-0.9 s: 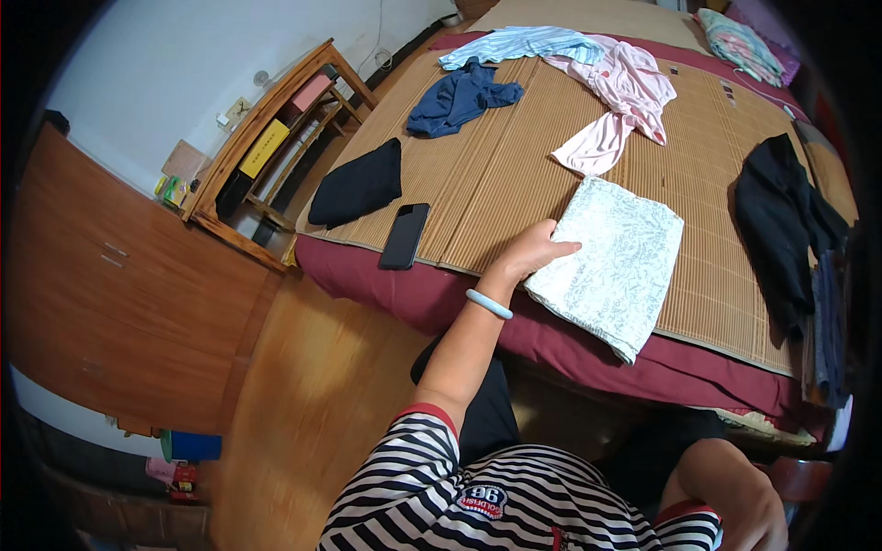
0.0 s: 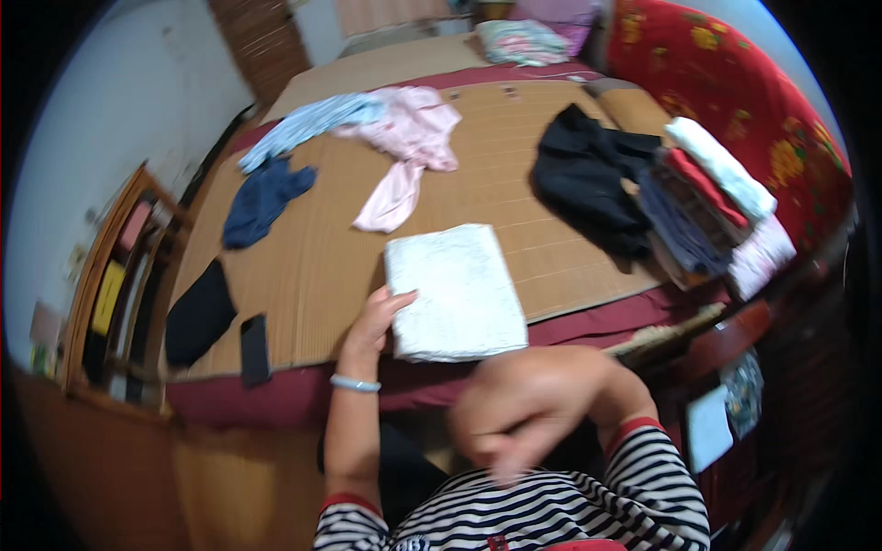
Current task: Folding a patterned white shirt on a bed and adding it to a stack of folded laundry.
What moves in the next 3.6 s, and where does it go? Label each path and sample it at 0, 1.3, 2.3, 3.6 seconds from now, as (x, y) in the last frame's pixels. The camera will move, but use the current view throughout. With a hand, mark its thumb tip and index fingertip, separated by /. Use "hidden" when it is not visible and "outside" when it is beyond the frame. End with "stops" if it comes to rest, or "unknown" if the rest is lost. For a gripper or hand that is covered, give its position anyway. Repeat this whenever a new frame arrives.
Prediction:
folded white patterned shirt: (455, 293) (509, 227) (709, 151) (716, 158)
left hand: (414, 295)/(418, 284) (408, 282)/(416, 285) (415, 297)/(417, 301) (424, 295)/(425, 299)
right hand: (499, 481)/(504, 459) (511, 196)/(505, 199) (741, 160)/(732, 159) (750, 173)/(762, 172)

